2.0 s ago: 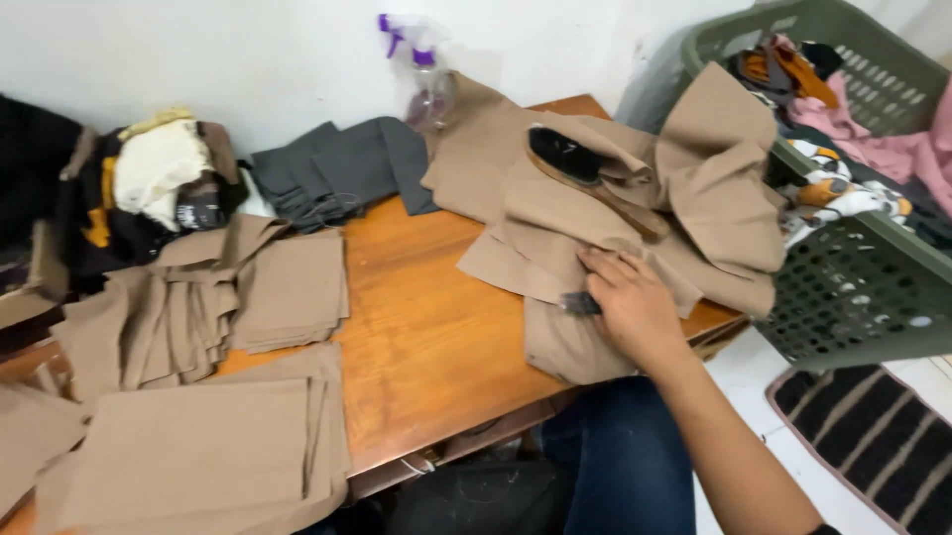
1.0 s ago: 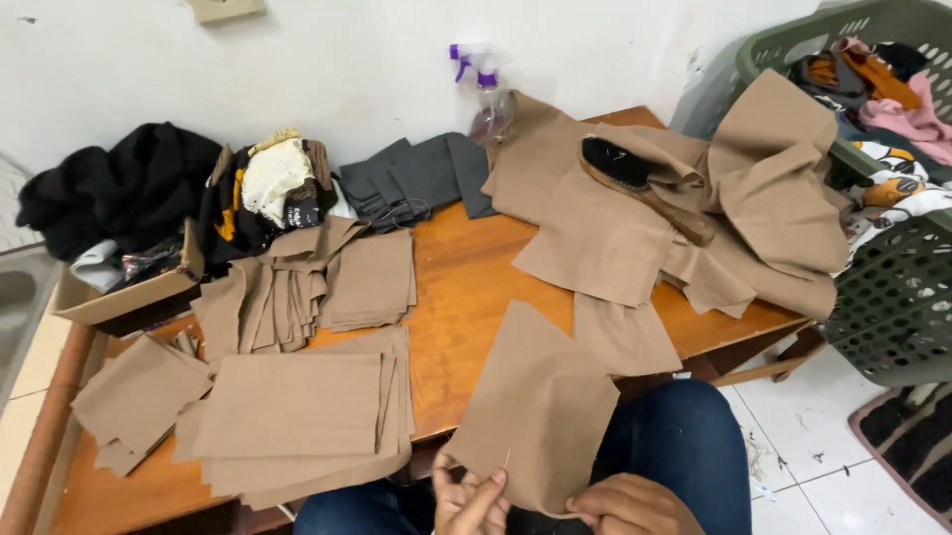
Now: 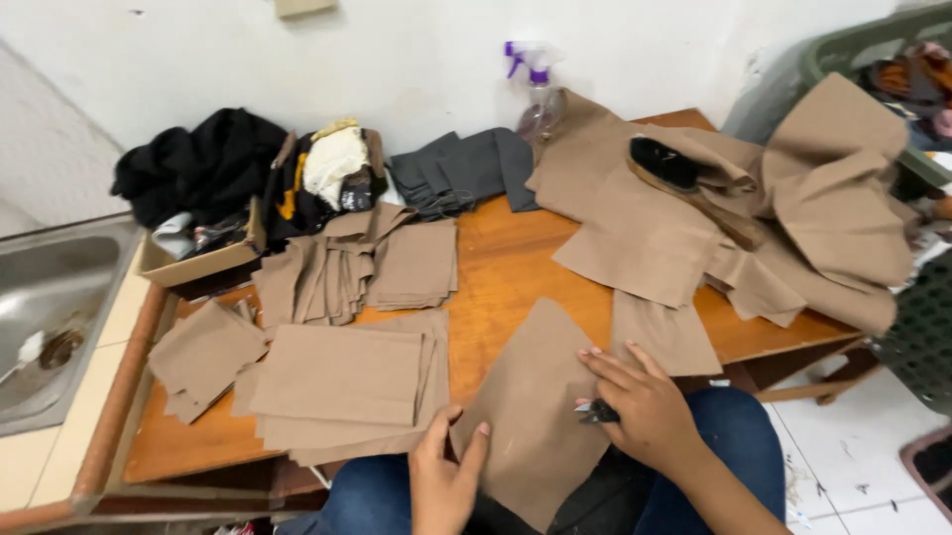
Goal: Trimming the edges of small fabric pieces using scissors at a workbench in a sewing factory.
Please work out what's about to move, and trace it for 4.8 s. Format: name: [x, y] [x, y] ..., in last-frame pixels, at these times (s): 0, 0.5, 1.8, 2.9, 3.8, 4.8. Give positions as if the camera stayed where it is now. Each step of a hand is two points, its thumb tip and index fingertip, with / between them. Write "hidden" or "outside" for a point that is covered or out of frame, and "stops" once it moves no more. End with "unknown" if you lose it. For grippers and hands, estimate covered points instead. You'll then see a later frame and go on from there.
tan angular fabric piece: [535, 409] [540, 374] [533, 371] [548, 348] [529, 319] [500, 353]
black thread snips: [595, 412] [564, 368] [546, 340] [676, 286] [616, 411] [635, 413]
left hand: [480, 428]/[466, 412] [386, 336]/[382, 321] [385, 347]/[365, 317] [523, 390]/[512, 339] [531, 356]/[549, 327] [550, 398]/[526, 378]
right hand: [584, 410]/[608, 407] [558, 358]/[582, 359] [552, 354]/[556, 334] [648, 282]/[639, 282] [585, 405]/[608, 428] [589, 406]/[627, 426]

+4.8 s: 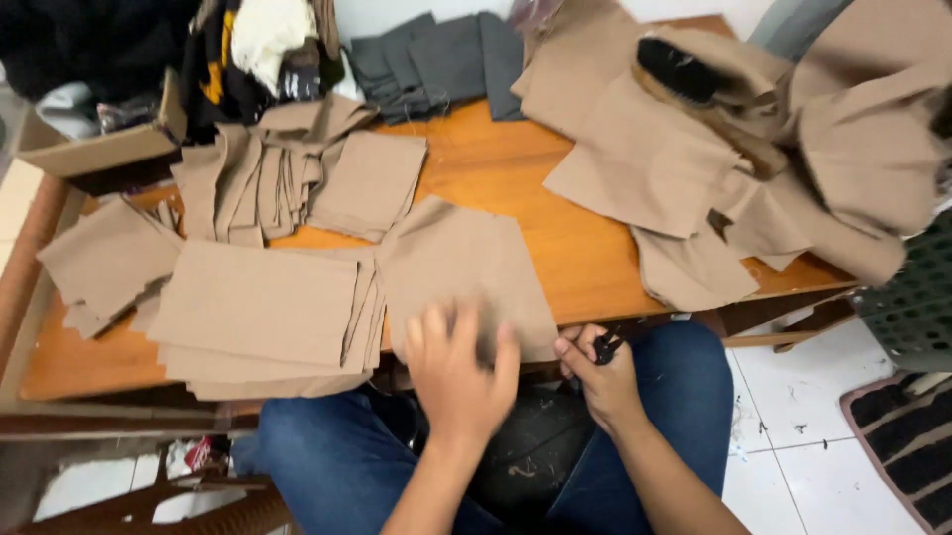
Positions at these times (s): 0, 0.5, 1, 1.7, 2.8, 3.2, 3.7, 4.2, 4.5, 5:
tan angular fabric piece: [461, 275] [463, 287] [464, 290] [465, 287] [469, 290] [473, 291] stops
black thread snips: [604, 349] [594, 377] [574, 384] [576, 389] stops
left hand: [511, 327]/[485, 302] [528, 348]/[513, 330] [553, 352]/[546, 366] [564, 349]/[568, 377] [563, 355]/[563, 375] [566, 353]/[568, 374] [568, 355]/[570, 377] stops
right hand: [555, 339]/[594, 362] [605, 350]/[580, 379] [579, 359]/[557, 392] [577, 358]/[571, 399] stops

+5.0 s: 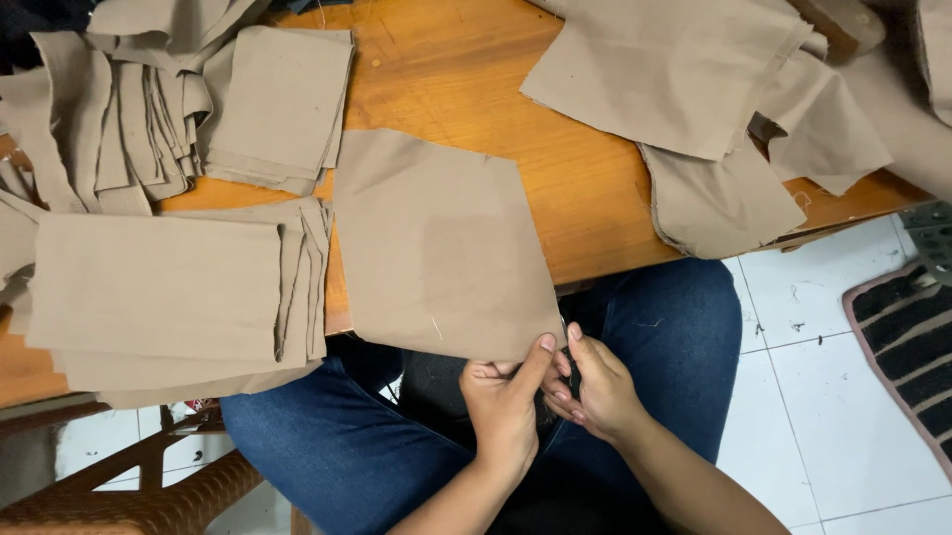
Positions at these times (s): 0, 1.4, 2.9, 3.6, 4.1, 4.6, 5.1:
left hand: [552, 333]/[562, 371] [557, 340]/[564, 370] [561, 346]/[569, 367] [551, 341]/[559, 368] [553, 340]/[551, 356] [538, 334]/[542, 343] [548, 337]/[535, 388]

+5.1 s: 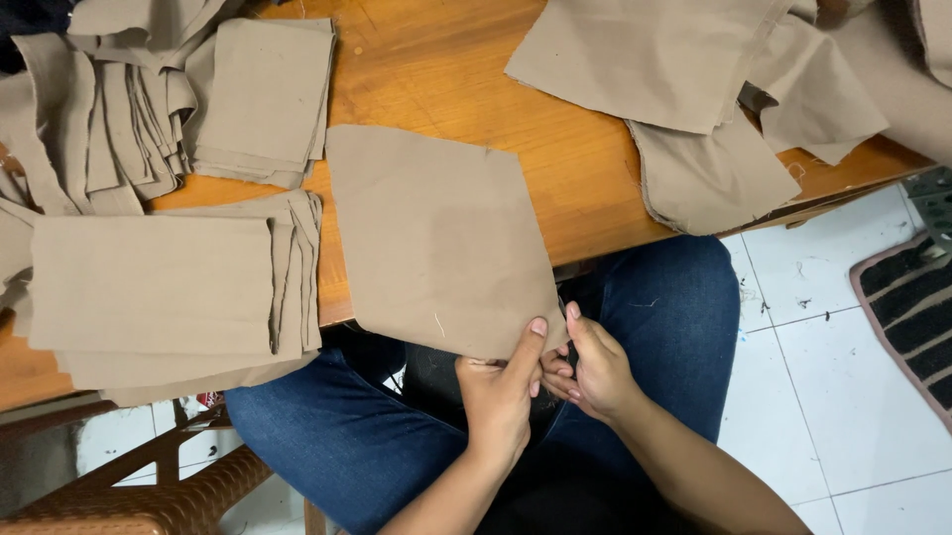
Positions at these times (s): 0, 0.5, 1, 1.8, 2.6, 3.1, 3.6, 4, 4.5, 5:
left hand: [539, 321]/[528, 372] [541, 324]/[531, 361] [543, 327]/[530, 373] [544, 329]/[540, 362] [550, 334]/[545, 365] [551, 337]/[548, 366] [553, 338]/[547, 358] [554, 338]/[556, 356] [554, 341]/[548, 333] [558, 343]/[557, 352]
right hand: [570, 304]/[563, 358] [573, 303]/[564, 358] [570, 306]/[566, 365] [570, 308]/[564, 361] [572, 303]/[560, 364] [571, 303]/[563, 369] [572, 304]/[561, 366] [574, 302]/[545, 348] [569, 304]/[550, 354] [575, 298]/[526, 329]

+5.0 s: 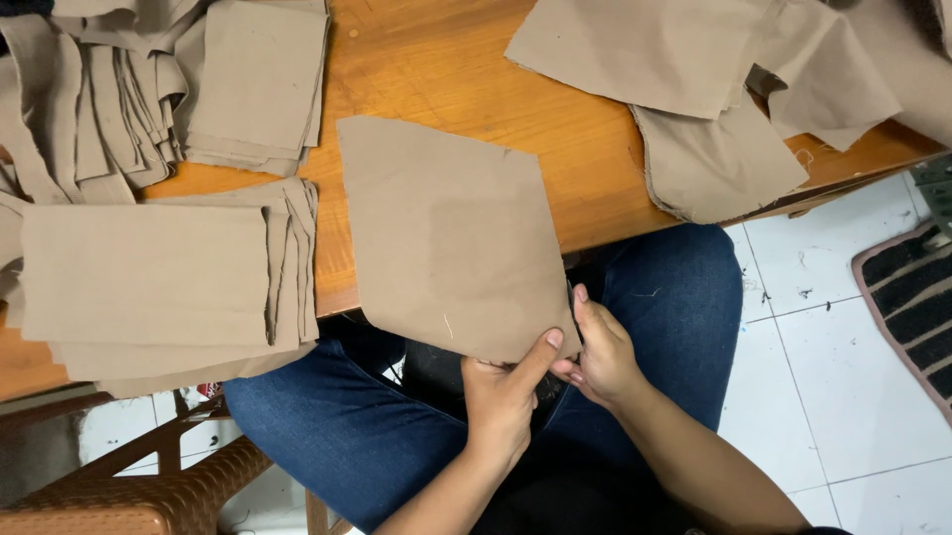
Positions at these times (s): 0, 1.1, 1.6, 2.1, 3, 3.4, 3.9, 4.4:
right hand: [576, 288]/[526, 319] [583, 293]/[523, 305] [581, 296]/[532, 336] [583, 293]/[538, 331] [581, 294]/[545, 334] [581, 295]/[547, 328] [582, 290]/[535, 311] [582, 290]/[551, 339]

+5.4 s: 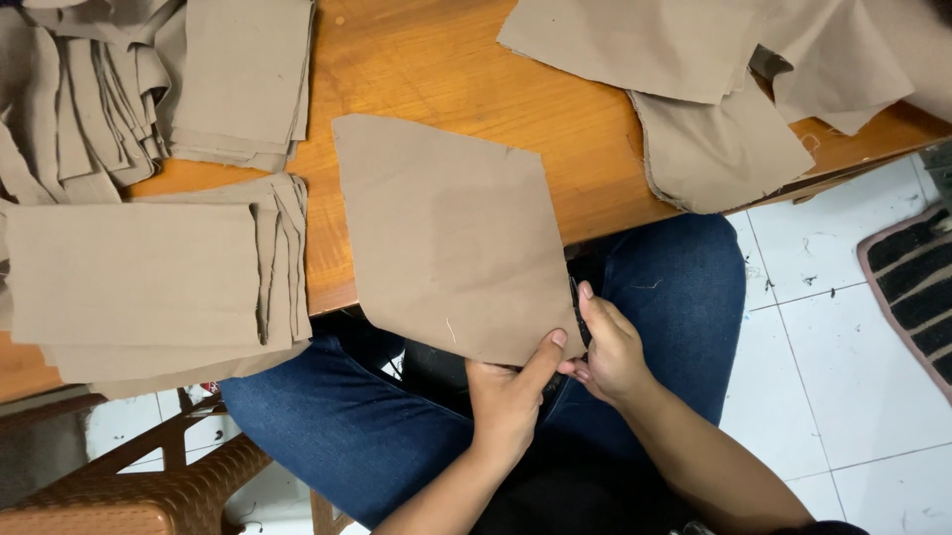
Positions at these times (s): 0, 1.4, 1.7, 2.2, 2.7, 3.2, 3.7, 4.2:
tan angular fabric piece: [454, 239] [455, 241] [451, 235] [444, 226] [442, 231] [440, 229] [448, 261] [434, 224]
black thread snips: [580, 315] [580, 314] [578, 304] [683, 240] [616, 148] [653, 231] [618, 311] [589, 291]
left hand: [563, 335]/[559, 332] [560, 335]/[547, 307] [502, 318]/[482, 292] [518, 289]/[492, 253] [513, 293]/[485, 259] [525, 299]/[531, 324] [573, 443]/[498, 447] [446, 195]/[440, 113]
right hand: [583, 283]/[544, 311] [582, 282]/[543, 308] [571, 302]/[563, 317] [650, 255]/[638, 247] [589, 153]/[579, 156] [695, 244]/[616, 184] [561, 304]/[597, 324] [528, 294]/[571, 316]

